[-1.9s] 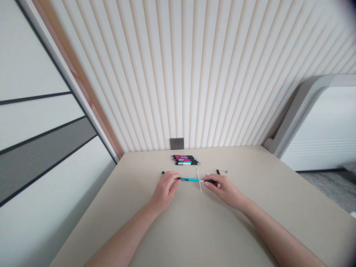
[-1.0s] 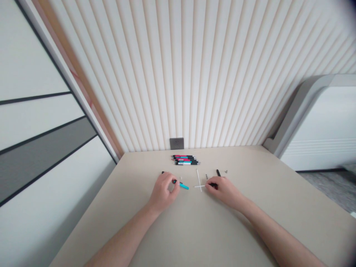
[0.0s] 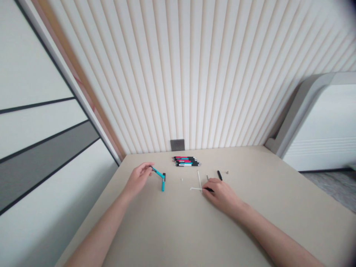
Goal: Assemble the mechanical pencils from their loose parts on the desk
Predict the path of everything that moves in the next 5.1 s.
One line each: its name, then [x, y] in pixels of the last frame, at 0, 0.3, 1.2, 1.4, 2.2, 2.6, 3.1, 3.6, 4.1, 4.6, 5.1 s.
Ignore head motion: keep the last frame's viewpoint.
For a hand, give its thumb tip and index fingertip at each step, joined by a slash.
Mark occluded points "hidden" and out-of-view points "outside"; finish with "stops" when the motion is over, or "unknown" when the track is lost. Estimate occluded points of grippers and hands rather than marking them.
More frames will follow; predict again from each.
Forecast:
teal pencil barrel: [158, 173] [155, 185] [157, 181] [158, 182] [160, 182] [156, 180] stops
black pencil grip: [209, 190] [209, 191] [210, 189] [210, 189] [210, 190] [203, 192] [190, 196] [189, 195] [181, 187] [180, 187] [177, 183]
thin white refill tube: [200, 189] [200, 190] [200, 187] [200, 186] [200, 187] [192, 188] [192, 184] [193, 185] [207, 179] [202, 185] [203, 187]
left hand: [152, 168]/[154, 166] [153, 176]/[156, 174] [156, 187]/[159, 181] [157, 191]/[156, 191] [160, 192]/[163, 184] [174, 191]/[175, 186] [189, 201]/[188, 199] [189, 201]/[189, 199] [180, 194]/[180, 193] [178, 193]/[179, 193] [174, 189]/[176, 190]
right hand: [205, 190]/[203, 193] [205, 190]/[203, 193] [205, 188]/[204, 192] [205, 188]/[204, 192] [205, 188]/[205, 193] [198, 191]/[194, 192] [191, 191]/[191, 192] [193, 191]/[192, 193] [210, 179]/[207, 179] [206, 185]/[202, 185] [206, 185]/[205, 188]

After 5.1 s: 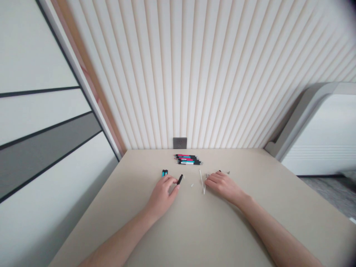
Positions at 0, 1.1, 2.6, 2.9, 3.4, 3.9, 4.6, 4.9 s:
thin white refill tube: [205, 185] [204, 193] hidden hidden hidden [205, 184] stops
tiny white plastic piece: [192, 185] [189, 175] [185, 177] stops
right hand: [208, 184]/[207, 186] [192, 177]/[189, 177] [190, 177]/[184, 172] [190, 178]/[182, 171] [192, 176]/[186, 170] [206, 192]/[204, 187] [206, 195]/[204, 184] [208, 193]/[205, 184]

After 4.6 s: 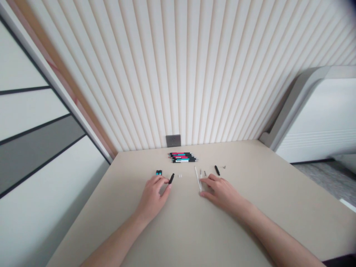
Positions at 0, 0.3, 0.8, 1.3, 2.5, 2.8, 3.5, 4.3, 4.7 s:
thin white refill tube: [201, 182] [202, 182] [203, 184] [207, 185] [206, 183] [207, 182] [213, 178] stops
small metal spring: [201, 172] [202, 173] [203, 174] [202, 174] [200, 176] [200, 176] [207, 174] stops
right hand: [202, 193]/[200, 182] [204, 191]/[201, 182] [204, 188]/[202, 183] [208, 187]/[206, 190] [211, 185]/[212, 190] [213, 184]/[213, 189] [219, 180]/[219, 184] [218, 180]/[214, 180] [217, 180]/[212, 179]

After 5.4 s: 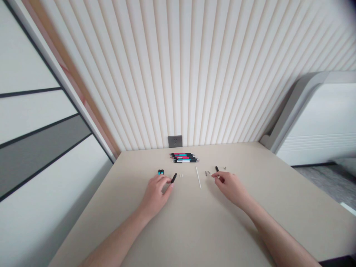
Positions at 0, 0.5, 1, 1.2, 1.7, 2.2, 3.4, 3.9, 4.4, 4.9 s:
thin white refill tube: [215, 177] [214, 177] [216, 177] [215, 178] [211, 177] [196, 175] [193, 181] stops
right hand: [218, 180]/[212, 179] [217, 181]/[213, 179] [219, 180]/[212, 178] [219, 181]/[212, 181] [215, 180]/[208, 178] [198, 178]/[195, 177] [205, 174]/[200, 174] [202, 177]/[198, 177] [208, 176]/[203, 178] [206, 178]/[202, 179]

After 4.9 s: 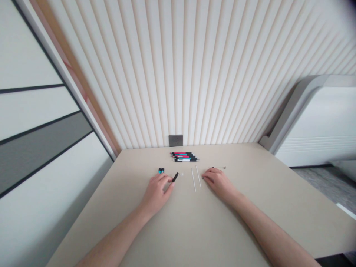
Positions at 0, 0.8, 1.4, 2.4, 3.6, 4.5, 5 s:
right hand: [206, 178]/[202, 179] [208, 174]/[207, 174] [205, 172]/[202, 173] [200, 178]/[197, 178] [199, 173]/[196, 172] [225, 165]/[223, 164] [222, 167]/[220, 167]

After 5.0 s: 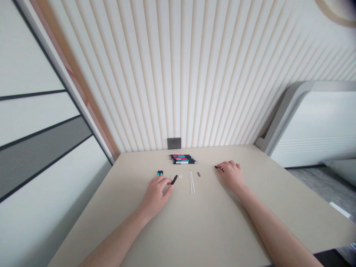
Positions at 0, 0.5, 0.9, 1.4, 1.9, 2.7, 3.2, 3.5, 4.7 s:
black pencil grip: [174, 180] [178, 186] [185, 193] [212, 168] [213, 170] stops
black pencil grip: [219, 168] [211, 171] stops
left hand: [172, 186]/[172, 187] [173, 187]/[176, 187] [179, 192]/[180, 193] [183, 195]/[189, 190] [194, 194]/[199, 195] stops
right hand: [220, 168]/[217, 168] [212, 171]/[209, 170] [189, 195]/[184, 192] [212, 171]/[209, 170] [215, 171]/[213, 170] [210, 175]/[209, 169] [212, 176]/[208, 170] stops

